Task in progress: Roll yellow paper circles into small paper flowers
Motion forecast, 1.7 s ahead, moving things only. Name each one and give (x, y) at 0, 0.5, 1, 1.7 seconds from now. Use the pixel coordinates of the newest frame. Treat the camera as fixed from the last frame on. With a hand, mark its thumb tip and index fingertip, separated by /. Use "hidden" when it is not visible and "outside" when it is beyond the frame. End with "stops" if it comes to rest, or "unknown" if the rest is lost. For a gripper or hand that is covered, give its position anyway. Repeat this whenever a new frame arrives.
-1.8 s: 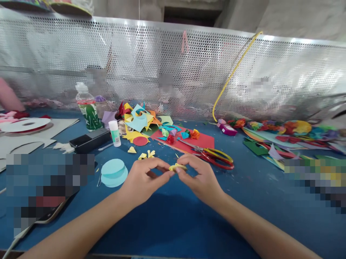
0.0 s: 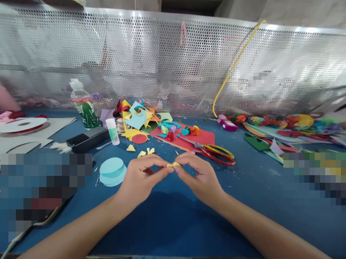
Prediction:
right hand: (176, 167)/(175, 169) (173, 169)/(172, 176) (172, 167)/(171, 173) (172, 170)/(168, 174)

